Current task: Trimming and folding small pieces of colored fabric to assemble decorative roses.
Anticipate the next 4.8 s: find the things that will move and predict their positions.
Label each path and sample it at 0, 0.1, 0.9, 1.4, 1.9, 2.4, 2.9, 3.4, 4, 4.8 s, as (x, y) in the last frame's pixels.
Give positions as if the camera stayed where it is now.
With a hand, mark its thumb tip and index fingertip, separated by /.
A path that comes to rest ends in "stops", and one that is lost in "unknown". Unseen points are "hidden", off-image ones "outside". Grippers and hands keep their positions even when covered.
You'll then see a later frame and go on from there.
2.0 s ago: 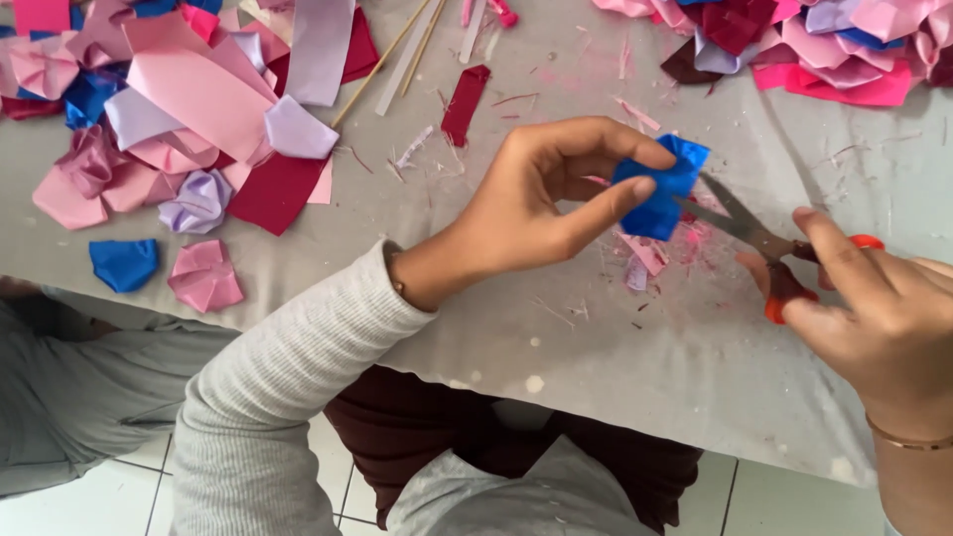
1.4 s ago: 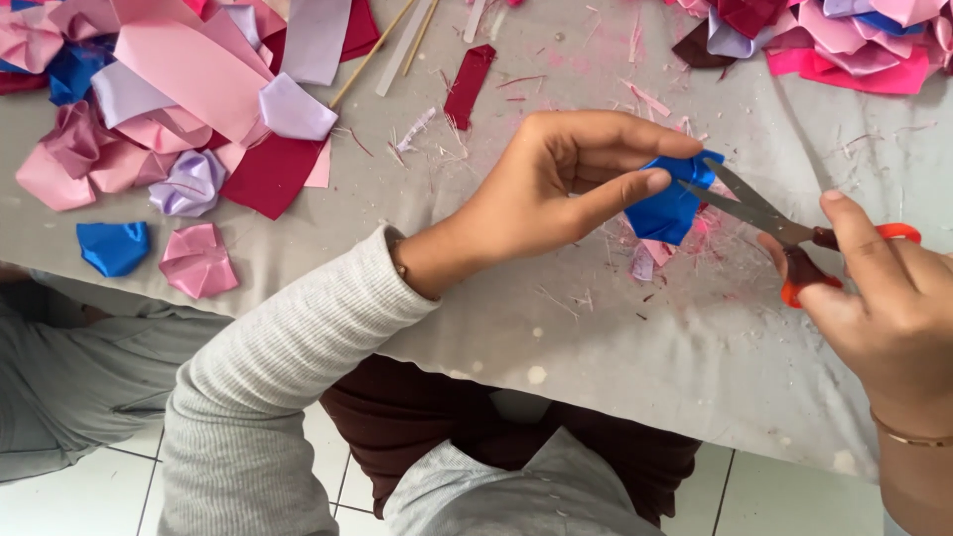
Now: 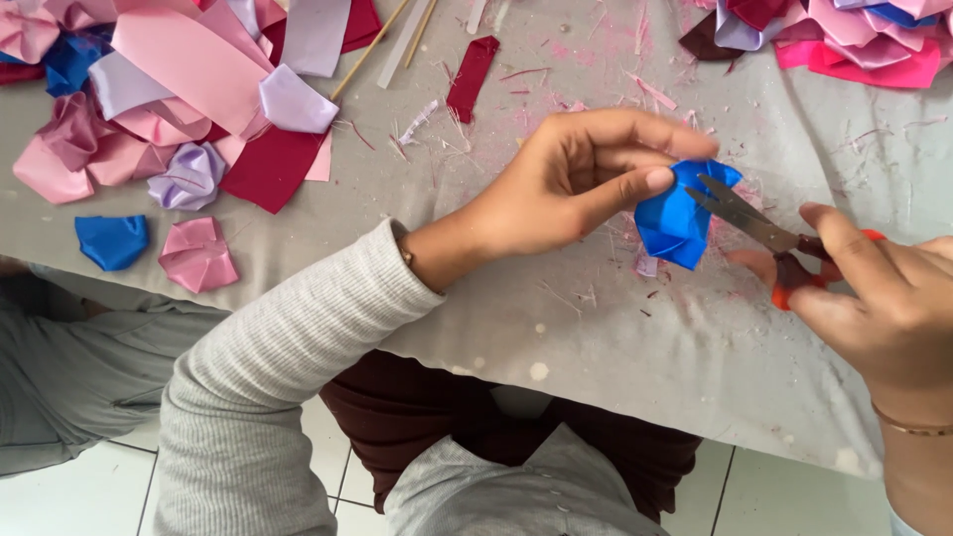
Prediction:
orange-handled scissors: (779, 240) (779, 239) (776, 237) (772, 249) (781, 243) (760, 246) (774, 242) (767, 250) stops
blue satin petal: (682, 213) (681, 209) (679, 221) (675, 194) (681, 122) (687, 153) (687, 135) (687, 154) stops
left hand: (669, 179)/(707, 147) (668, 179)/(709, 129) (671, 190)/(705, 168) (659, 166)/(676, 166) (663, 173)/(690, 114) (675, 206)/(701, 157) (671, 194)/(701, 138) (672, 197)/(708, 148) (666, 197)/(707, 142) (667, 195)/(711, 177)
right hand: (729, 268)/(822, 231) (734, 262)/(821, 230) (747, 249)/(829, 224) (748, 253)/(817, 246) (741, 289)/(821, 221) (732, 273)/(807, 235) (746, 276)/(826, 236) (741, 276)/(814, 233) (766, 264)/(820, 235) (747, 271)/(820, 240)

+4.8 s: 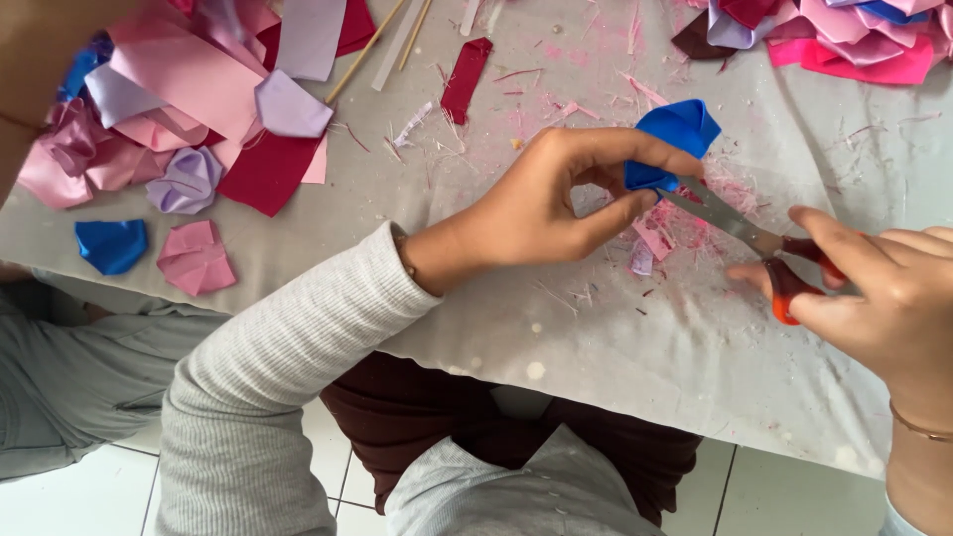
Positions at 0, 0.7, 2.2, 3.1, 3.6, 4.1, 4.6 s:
orange-handled scissors: (761, 241) (767, 240) (731, 245) (760, 262) (809, 246) (858, 239) (882, 232)
blue satin petal: (672, 143) (663, 118) (684, 160) (685, 126) (700, 132) (693, 138) (695, 255)
left hand: (655, 190)/(697, 172) (659, 167)/(681, 144) (660, 196)/(681, 154) (642, 158)/(689, 115) (609, 186)/(692, 97) (667, 170)/(690, 103) (668, 262)/(729, 237)
right hand: (740, 266)/(812, 234) (747, 269)/(811, 233) (693, 297)/(755, 253) (719, 299)/(783, 242) (749, 271)/(818, 236) (789, 230)/(845, 205) (738, 269)/(775, 260)

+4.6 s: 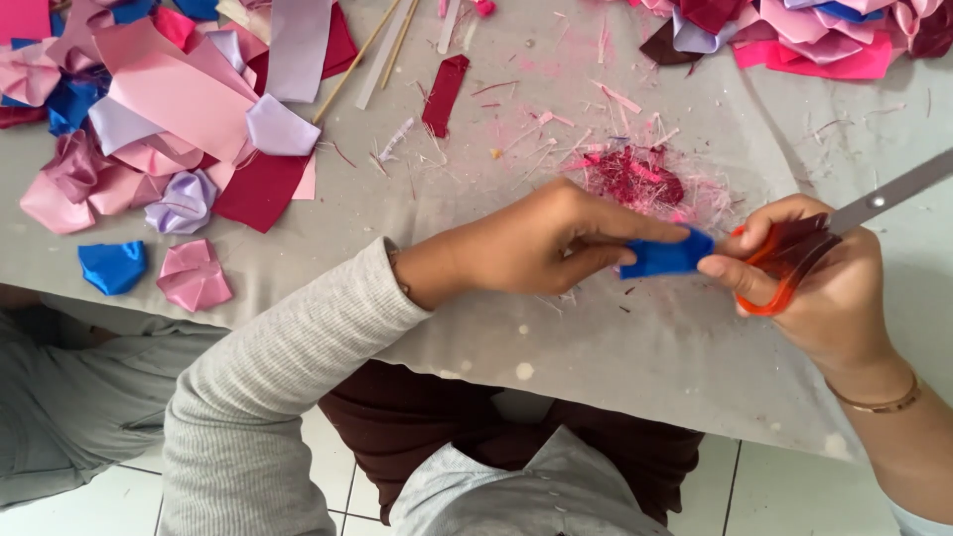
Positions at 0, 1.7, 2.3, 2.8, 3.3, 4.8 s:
orange-handled scissors: (841, 222) (870, 171) (811, 207) (801, 204) (787, 212) (868, 200)
blue satin petal: (666, 253) outside stops
light pink satin petal: hidden hidden outside outside (510, 14) (513, 33)
left hand: (636, 260)/(688, 233) outside outside outside (489, 9)/outside (527, 34)/(535, 17)
right hand: (710, 264)/(744, 254) (783, 203)/(804, 198) (738, 247)/(773, 206) (732, 245)/(764, 208) (725, 253)/(752, 212) (801, 208)/(873, 147)

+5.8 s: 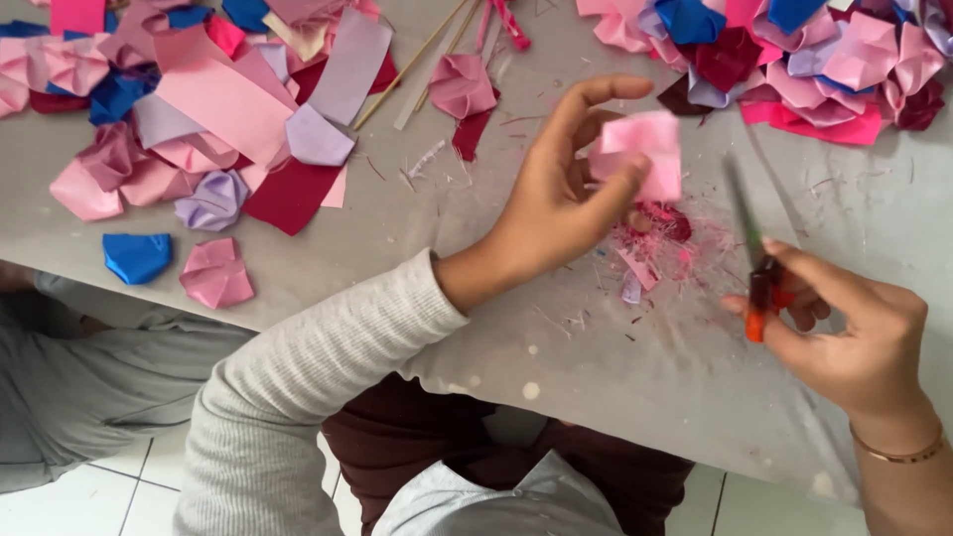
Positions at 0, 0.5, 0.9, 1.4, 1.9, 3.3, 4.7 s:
orange-handled scissors: (759, 264) (732, 260) (731, 259) (738, 274) (746, 267) (743, 259) (736, 266)
light pink satin petal: (640, 155) (666, 149) (676, 138) (684, 148) (692, 144) (699, 153) (699, 161)
left hand: (640, 162)/(641, 96) (655, 159)/(641, 107) (664, 191)/(642, 101) (665, 189)/(652, 105) (661, 177)/(664, 111) (673, 203)/(672, 152) (669, 206)/(676, 186)
right hand: (733, 298)/(776, 243) (723, 297)/(750, 246) (720, 291)/(750, 261) (710, 330)/(757, 258) (714, 323)/(770, 260) (717, 303)/(769, 261) (711, 304)/(756, 273)

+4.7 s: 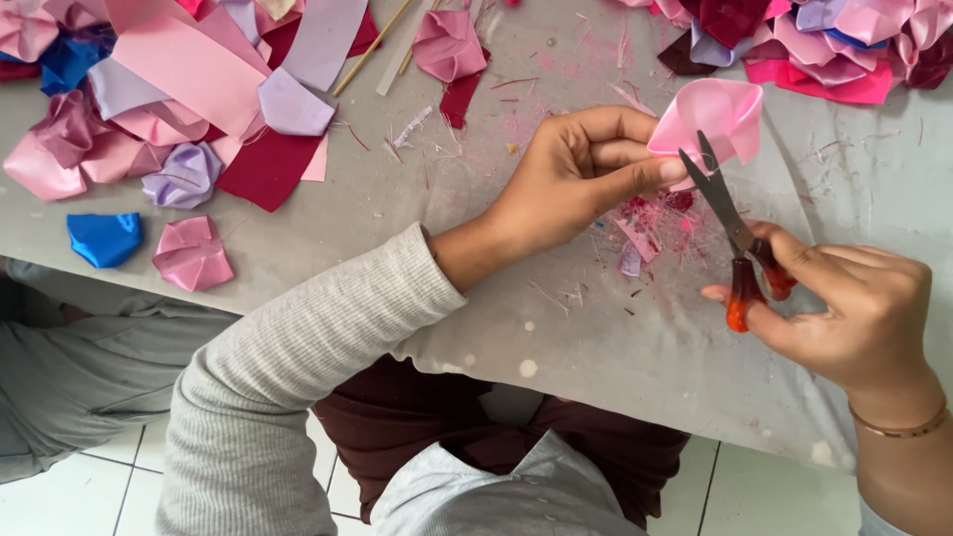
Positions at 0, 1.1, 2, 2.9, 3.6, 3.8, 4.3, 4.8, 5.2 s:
orange-handled scissors: (742, 238) (737, 248) (764, 236) (748, 241) (743, 239) (746, 235) (741, 233) (763, 249) (746, 243)
light pink satin petal: (709, 125) (704, 113) (697, 87) (714, 78) (714, 71) (708, 74) (708, 72) (690, 99) (656, 97)
left hand: (676, 174)/(683, 153) (661, 158)/(674, 145) (655, 137)/(639, 70) (676, 158)/(682, 88) (628, 152)/(683, 89) (632, 151)/(675, 86) (637, 145)/(671, 73) (667, 140)/(661, 117) (654, 126)/(649, 91)
right hand: (714, 278)/(762, 245) (715, 281)/(762, 258) (727, 268)/(784, 233) (721, 266)/(769, 241) (742, 254)/(760, 248) (734, 252)/(760, 243) (730, 250)/(750, 236) (733, 270)/(784, 236) (707, 294)/(791, 231)

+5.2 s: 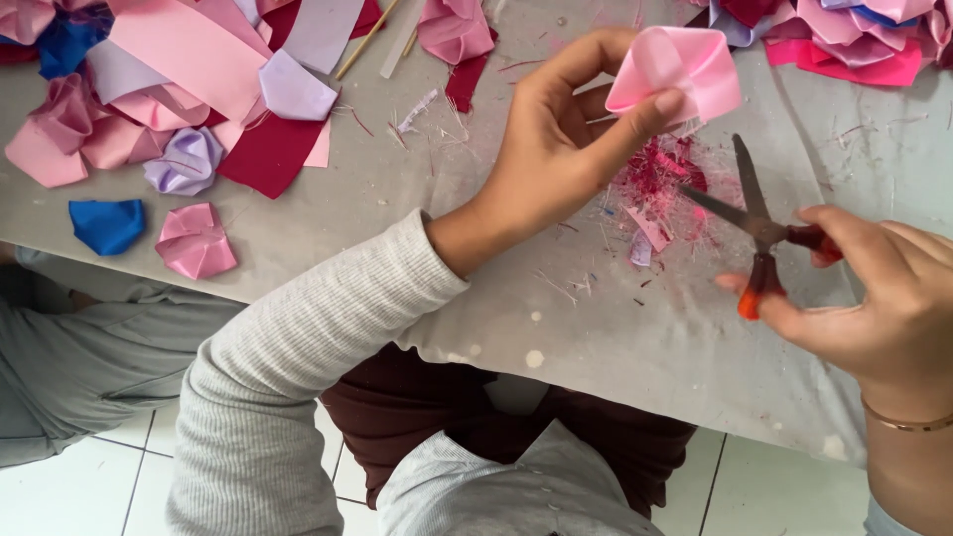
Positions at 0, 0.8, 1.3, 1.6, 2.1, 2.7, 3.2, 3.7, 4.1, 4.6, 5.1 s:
orange-handled scissors: (764, 231) (818, 197) (814, 196) (803, 197) (790, 201) (738, 229) (734, 230) (734, 229) (730, 234) (721, 241) (719, 234)
light pink satin petal: (676, 76) (674, 111) outside stops
dusty pink satin petal: (453, 28) (453, 28) (453, 28) (476, 41) (668, 61) (662, 138) (619, 89) (631, 95) (641, 107) (651, 151) (637, 156)
right hand: (722, 283)/(812, 218) (752, 245)/(842, 199) (763, 239)/(843, 204) (759, 242)/(833, 203) (740, 259)/(812, 207) (713, 287)/(766, 219) (709, 291)/(758, 223) (706, 295)/(755, 225) (703, 301)/(747, 234) (701, 313)/(734, 241) (695, 302)/(733, 244)

